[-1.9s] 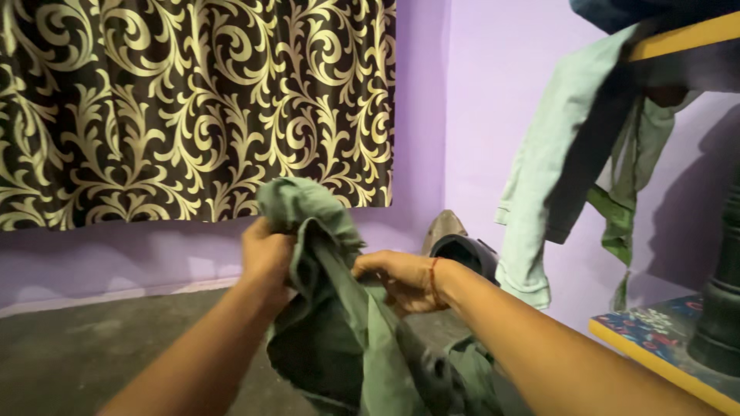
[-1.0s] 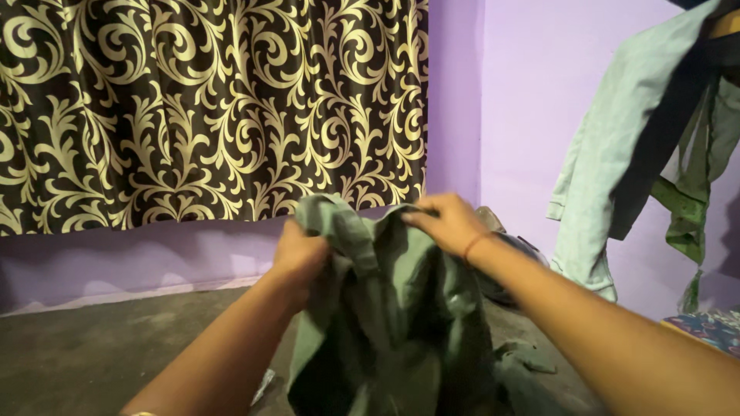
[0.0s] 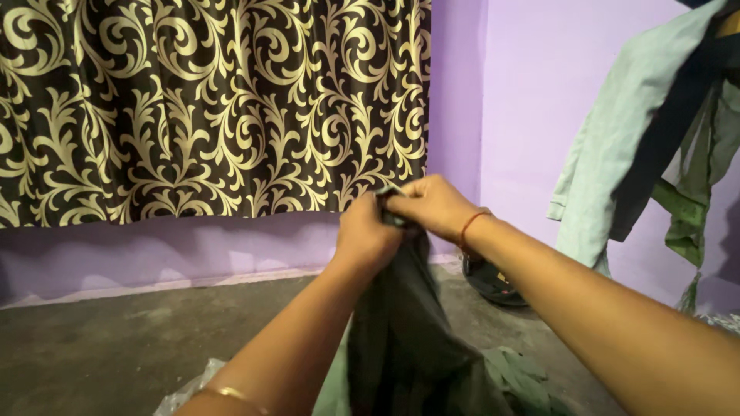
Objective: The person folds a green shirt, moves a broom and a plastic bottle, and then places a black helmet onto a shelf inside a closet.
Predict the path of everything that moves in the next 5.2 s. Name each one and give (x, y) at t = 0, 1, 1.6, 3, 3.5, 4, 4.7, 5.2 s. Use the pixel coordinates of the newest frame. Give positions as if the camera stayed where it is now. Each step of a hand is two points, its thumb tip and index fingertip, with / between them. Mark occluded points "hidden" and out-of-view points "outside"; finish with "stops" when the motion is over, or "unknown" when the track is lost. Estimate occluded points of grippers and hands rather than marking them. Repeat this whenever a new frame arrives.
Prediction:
green shirt: (405, 329) (394, 269) (350, 162) (358, 155) (325, 153) (340, 150) (349, 154) (352, 134)
left hand: (416, 228)/(393, 206) (422, 177)/(406, 139) (349, 47)/(339, 44) (236, 54)/(239, 60) (217, 97)/(231, 81) (246, 100)/(231, 87) (231, 59)/(206, 85) (253, 16)/(258, 45)
right hand: (384, 202)/(395, 220) (384, 124)/(378, 116) (376, 76)/(335, 105) (453, 61)/(448, 62) (427, 81)/(413, 61) (429, 68)/(418, 47) (426, 67)/(422, 90) (430, 6)/(417, 38)

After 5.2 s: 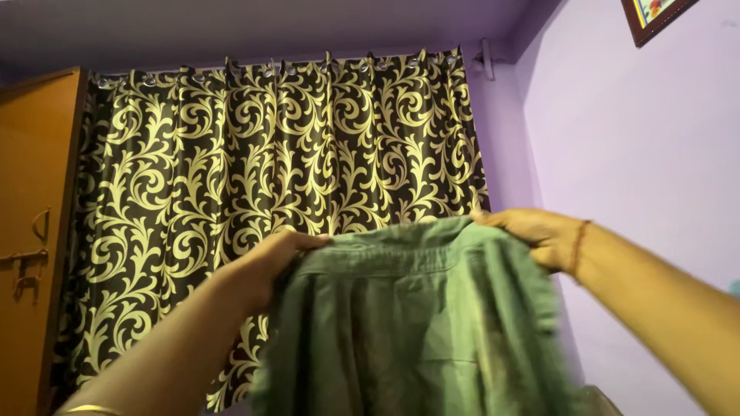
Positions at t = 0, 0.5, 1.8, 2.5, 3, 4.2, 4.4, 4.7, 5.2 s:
green shirt: (410, 324) (403, 319) (402, 326) (415, 338) (413, 338) (404, 343) (416, 336) (412, 370) outside
left hand: (331, 240)/(334, 259) (374, 233)/(375, 233) (362, 242)/(352, 236) (389, 207)/(402, 229) (401, 277)/(389, 279) (369, 237)/(368, 239) (401, 228)/(408, 237) (367, 245)/(398, 271) (378, 372)/(376, 383)
right hand: (470, 212)/(463, 235) (398, 244)/(399, 245) (410, 254)/(419, 256) (401, 226)/(397, 239) (403, 234)/(403, 224) (418, 351)/(429, 325) (425, 372)/(412, 357) (413, 320)/(397, 339) (403, 315)/(401, 323)

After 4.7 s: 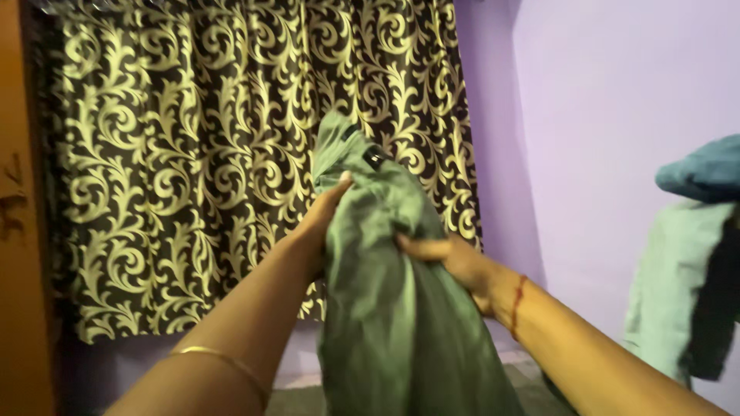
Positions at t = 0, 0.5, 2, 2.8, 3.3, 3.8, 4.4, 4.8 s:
green shirt: (399, 289) (395, 363) (388, 360) (409, 378) (412, 377) (421, 388) (383, 398) (390, 392)
left hand: (352, 173)/(383, 198) (367, 292)/(364, 302) (350, 257)/(333, 264) (349, 275)/(318, 299) (385, 295)/(332, 259) (394, 346)/(366, 249) (370, 336)/(354, 286) (360, 309)/(361, 300)
right hand: (401, 244)/(384, 262) (388, 240)/(386, 248) (380, 284)/(394, 264) (383, 313)/(395, 258) (401, 259)/(400, 269) (400, 272)/(399, 276) (387, 352)/(404, 260) (390, 336)/(387, 311)

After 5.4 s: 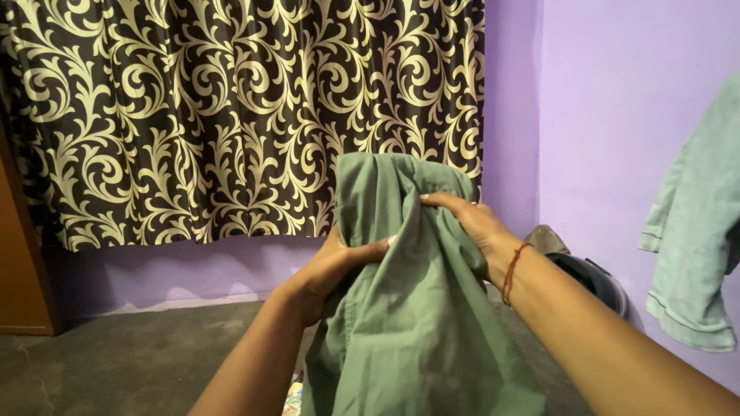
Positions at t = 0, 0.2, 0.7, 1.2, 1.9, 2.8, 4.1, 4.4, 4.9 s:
green shirt: (410, 289) (407, 290) (397, 287) (393, 262) (367, 242) (368, 225) (385, 156) (470, 74) outside
left hand: (394, 245)/(373, 211) (381, 231)/(355, 220) (338, 225)/(342, 238) (349, 180)/(373, 199) (370, 216)/(342, 167) (364, 217)/(365, 168) (349, 130)/(399, 123) (422, 68)/(481, 77) outside
right hand: (427, 197)/(423, 213) (423, 192)/(412, 205) (393, 251)/(390, 194) (418, 209)/(439, 177) (371, 209)/(379, 167) (372, 244)/(379, 177) (401, 185)/(406, 133) (506, 79)/(485, 14) outside

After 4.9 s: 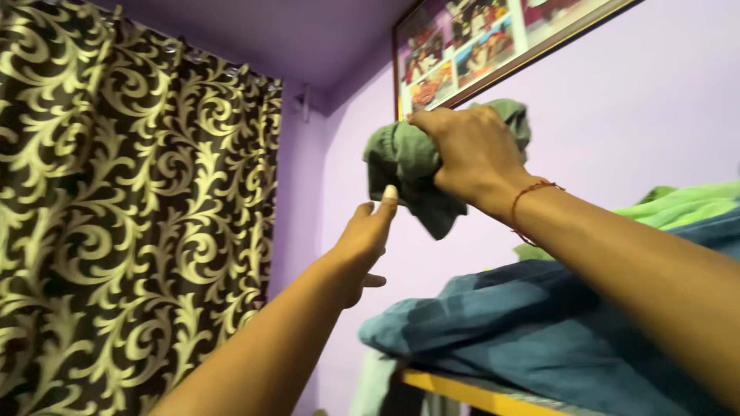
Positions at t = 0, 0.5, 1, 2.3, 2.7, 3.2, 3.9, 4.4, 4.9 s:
green shirt: (434, 162) (556, 222) (543, 249) hidden hidden hidden hidden hidden hidden
left hand: (392, 190)/(374, 207) (455, 220)/(439, 223) (450, 221)/(442, 229) (140, 313)/(139, 336) outside unknown
right hand: (443, 162)/(414, 124) (491, 268)/(490, 256) (468, 248)/(506, 233) (148, 400)/(185, 359) outside unknown

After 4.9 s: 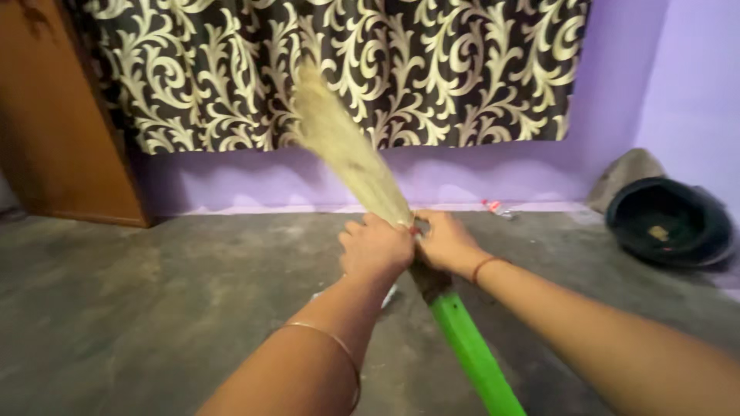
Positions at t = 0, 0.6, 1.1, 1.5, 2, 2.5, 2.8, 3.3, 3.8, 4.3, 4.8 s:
grass broom with green handle: (416, 248) (481, 215) (493, 254) (528, 338) (498, 335) (464, 368) (482, 379) (450, 299) (455, 224) (460, 170) (418, 213)
left hand: (403, 223)/(371, 221) (463, 227)/(443, 241) (455, 287)/(442, 265) (502, 361)/(482, 335) (478, 352)/(467, 341) (553, 415)/(537, 385) (553, 402)/(541, 380) (435, 319)/(425, 311) (452, 237)/(433, 255) (444, 191)/(435, 215) (395, 225)/(390, 230)
right hand: (402, 247)/(406, 224) (481, 173)/(508, 168) (523, 223)/(510, 225) (504, 242)/(515, 237) (489, 259)/(509, 234) (503, 280)/(512, 265) (511, 292)/(517, 283) (520, 290)/(528, 282) (449, 238)/(452, 264) (457, 203)/(443, 226) (460, 266)/(479, 243)

